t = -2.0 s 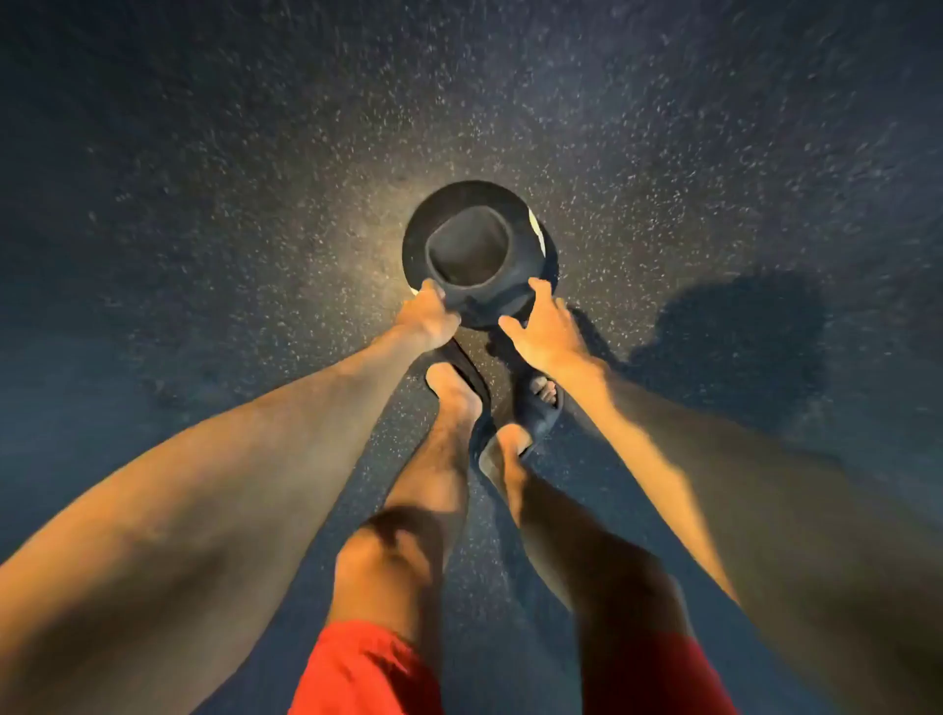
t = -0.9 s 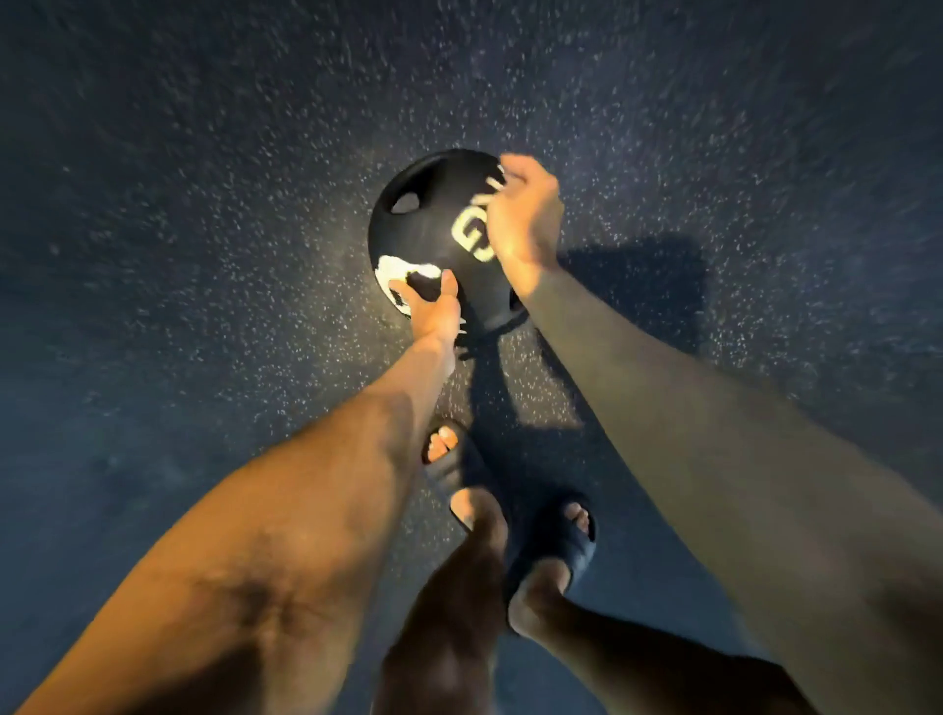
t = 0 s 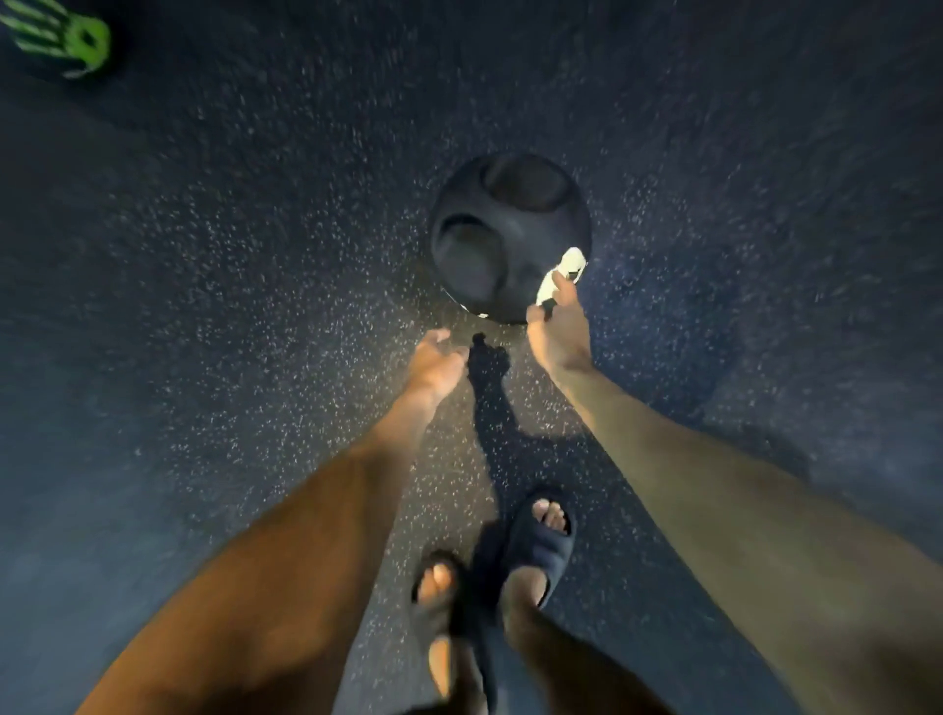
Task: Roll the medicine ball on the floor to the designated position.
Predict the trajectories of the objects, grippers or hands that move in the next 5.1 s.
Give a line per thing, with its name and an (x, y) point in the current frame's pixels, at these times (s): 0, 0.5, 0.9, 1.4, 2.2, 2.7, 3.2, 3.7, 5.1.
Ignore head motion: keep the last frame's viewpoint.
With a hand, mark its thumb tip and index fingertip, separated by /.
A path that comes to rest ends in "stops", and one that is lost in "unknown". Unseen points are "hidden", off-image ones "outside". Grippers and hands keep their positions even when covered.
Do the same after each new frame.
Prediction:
black 7KG medicine ball with cream handprint: (510, 237) (588, 194) (599, 95) (595, 19) outside outside outside outside outside
left hand: (461, 355)/(451, 333) (509, 143)/(484, 153) (592, 40)/(544, 18) outside outside outside outside outside outside
right hand: (535, 312)/(554, 277) (613, 115)/(657, 145) outside outside outside outside outside outside outside

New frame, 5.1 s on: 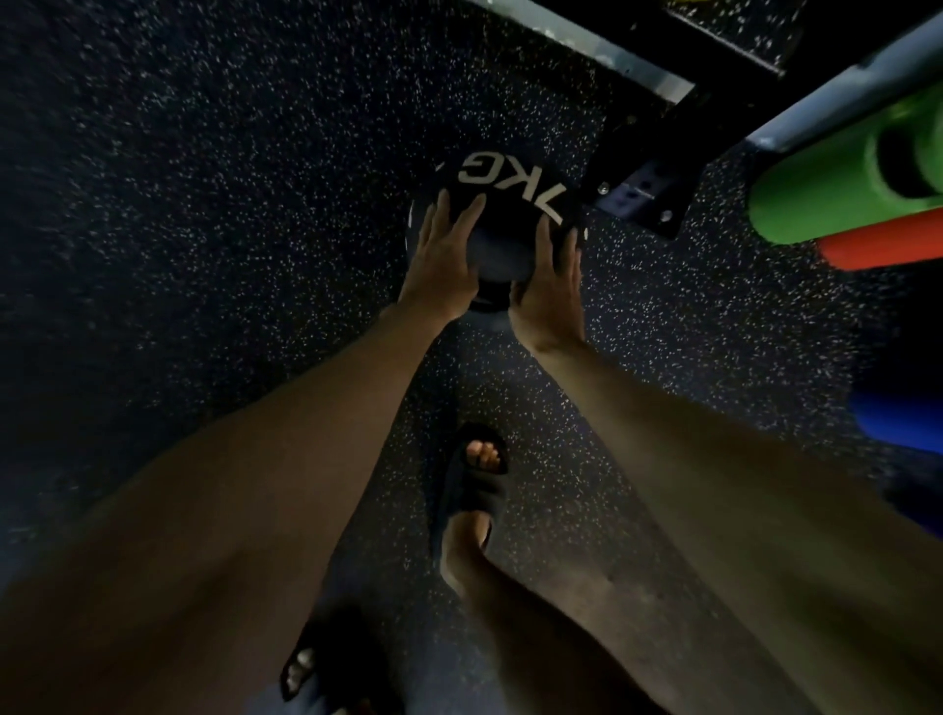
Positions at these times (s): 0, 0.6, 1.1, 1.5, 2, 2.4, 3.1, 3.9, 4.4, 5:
black 7KG medicine ball with cream handprint: (497, 229) (522, 300) stops
black 9KG medicine ball with blue handprint: (179, 589) (179, 589) (189, 590) (200, 575) (207, 539) (235, 467) (296, 342) (322, 204) (277, 170) (211, 227)
left hand: (462, 267)/(469, 199) (124, 680)/(141, 640) outside (80, 681)/(36, 652) (112, 577)/(90, 534) (119, 525)/(113, 467) (205, 340)/(209, 297) (276, 208)/(253, 144) (187, 221)/(188, 184) outside
right hand: (522, 288)/(545, 225) (203, 628)/(215, 585) outside/(143, 667) (128, 648)/(152, 597) (165, 632)/(215, 583) (148, 543)/(237, 510) (256, 366)/(310, 325) (277, 227)/(308, 164) (222, 251)/(234, 187) outside

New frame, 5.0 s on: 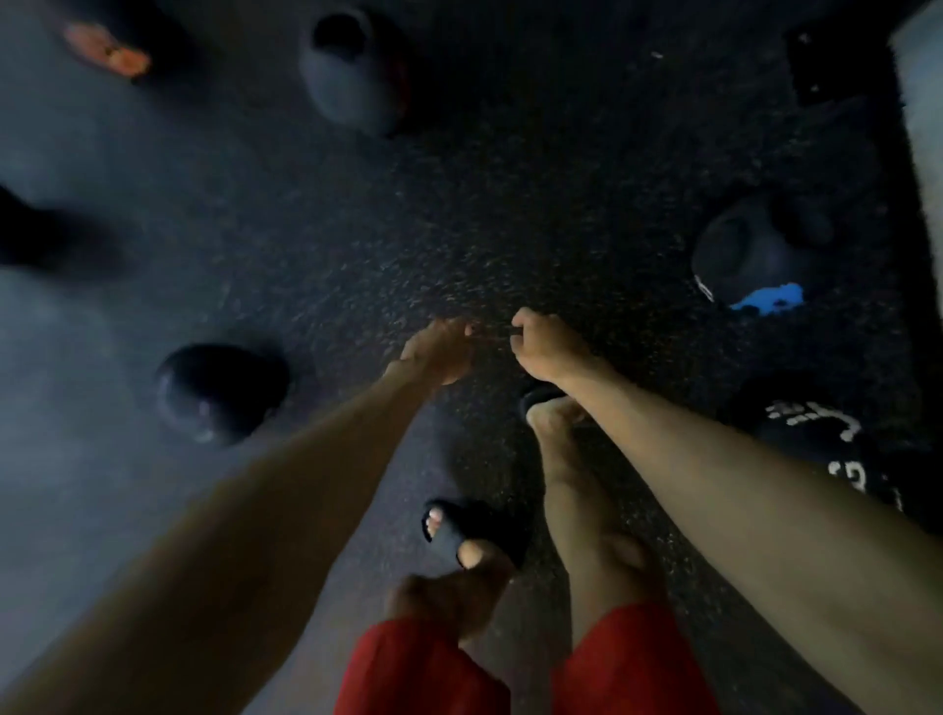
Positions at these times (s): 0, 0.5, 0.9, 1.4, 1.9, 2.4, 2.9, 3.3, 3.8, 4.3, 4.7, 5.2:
black 2KG medicine ball with red laces: (217, 392) (217, 392) (217, 392) (204, 391) (242, 372) (302, 318) (361, 289) (405, 255) (459, 208) (542, 166) (603, 146) (652, 120)
left hand: (454, 351)/(460, 337) (204, 484)/(211, 468) (144, 464)/(155, 458) (148, 426)/(150, 427) (168, 379)/(172, 387) (260, 298)/(271, 294) (324, 274)/(319, 262) (389, 222)/(390, 214) (411, 215)/(424, 182) (524, 147)/(540, 139) (578, 144)/(604, 120) (645, 124)/(641, 90)
right hand: (505, 339)/(508, 329) (235, 450)/(249, 438) (157, 422)/(172, 415) (163, 409)/(181, 365) (215, 359)/(249, 341) (263, 352)/(296, 324) (367, 280)/(401, 276) (355, 280)/(394, 263) (462, 208)/(492, 182) (496, 196)/(538, 182) (590, 148)/(636, 152) (661, 133)/(685, 141)

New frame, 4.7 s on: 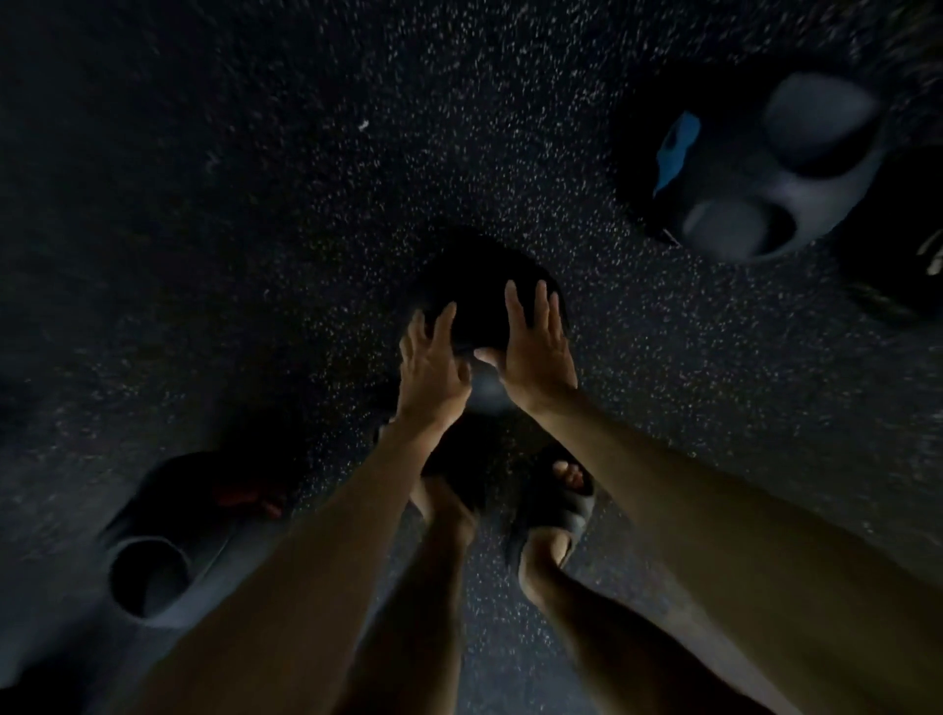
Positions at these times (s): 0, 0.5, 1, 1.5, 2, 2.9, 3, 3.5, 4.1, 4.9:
black 2KG medicine ball with red laces: (486, 327) (490, 232) (567, 90) (609, 4) outside hidden hidden hidden hidden hidden
left hand: (467, 364)/(450, 306) (494, 259)/(430, 225) (523, 71)/(515, 55) (554, 60)/(549, 34) (379, 202)/(389, 187) outside outside outside outside outside
right hand: (479, 347)/(517, 282) (517, 240)/(543, 207) (539, 205)/(557, 122) (606, 32)/outside (451, 164)/(448, 152) outside outside outside outside outside

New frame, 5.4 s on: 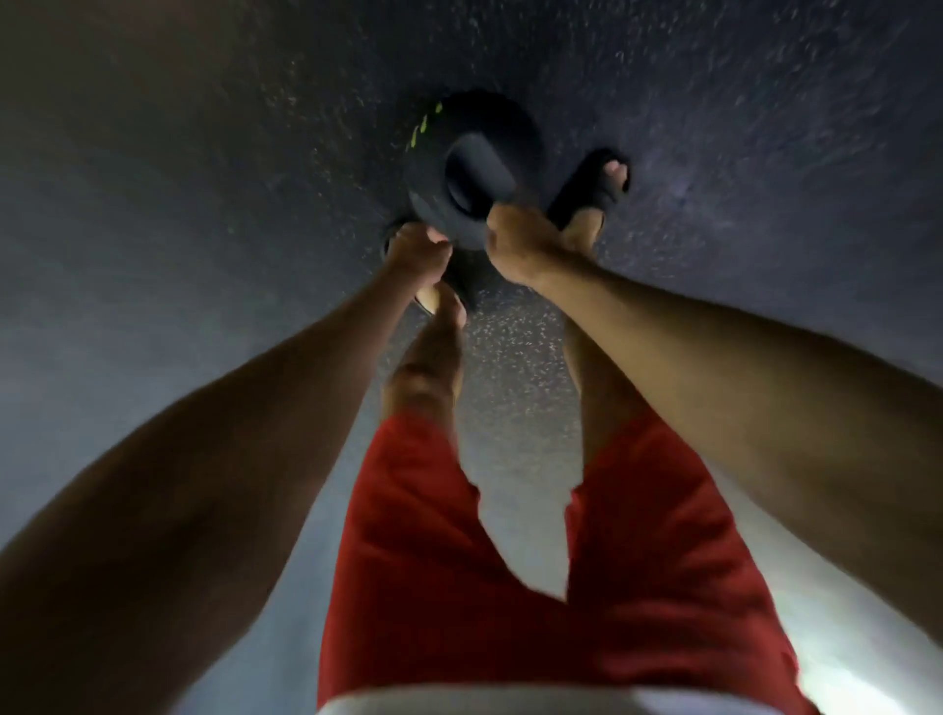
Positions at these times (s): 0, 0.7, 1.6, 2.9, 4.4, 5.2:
black 5KG medicine ball with green handprint: (473, 168) (482, 165) outside outside outside hidden
left hand: (447, 247)/(444, 253) (462, 183)/(462, 192) (687, 1)/outside outside unknown
right hand: (490, 233)/(496, 227) (499, 241)/(504, 224) outside outside outside unknown

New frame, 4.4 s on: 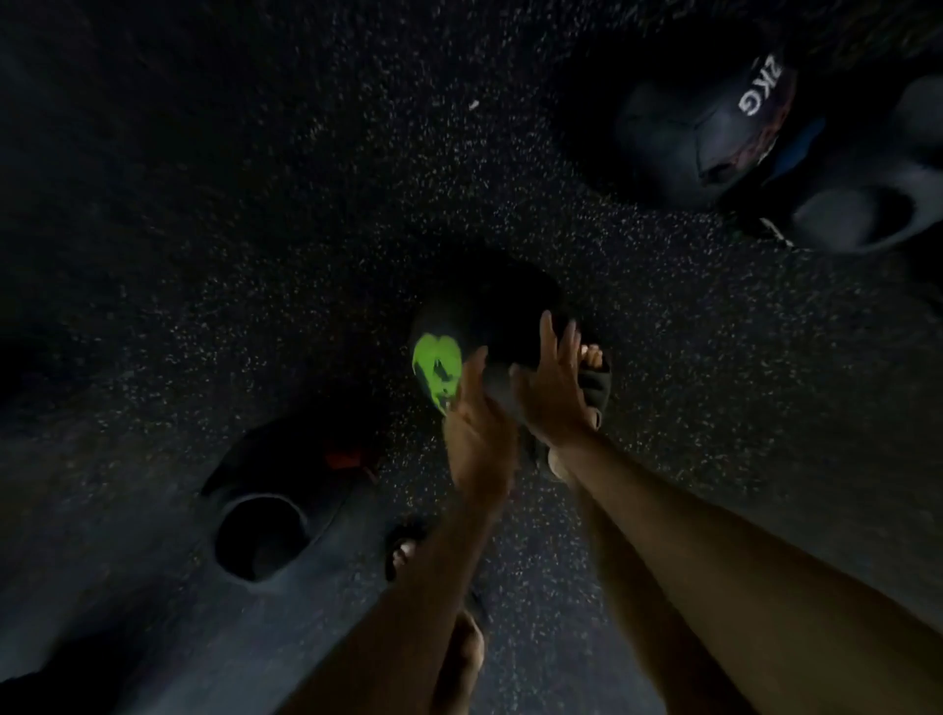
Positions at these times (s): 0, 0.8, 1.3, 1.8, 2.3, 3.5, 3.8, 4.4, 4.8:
black 5KG medicine ball with green handprint: (495, 346) (525, 125) (512, 68) (493, 62) (490, 146) stops
black 6KG medicine ball with red handprint: (290, 501) (290, 501) (290, 501) (290, 501) (290, 501) (278, 440) (249, 353) (250, 201) (255, 149)
left hand: (482, 377)/(472, 345) (509, 101)/(492, 61) (505, 94)/(471, 44) (481, 149)/(458, 127) (345, 464)/(346, 452) (201, 495)/(210, 482) (176, 381)/(170, 355) (205, 238)/(176, 211) (171, 120)/(171, 156)
right hand: (518, 362)/(548, 316) (548, 140)/(560, 59) (551, 87)/(555, 15) (530, 99)/(526, 30) (407, 410)/(396, 383) (274, 411)/(312, 374) (246, 379)/(263, 324) (269, 190)/(268, 133) (305, 108)/(333, 83)

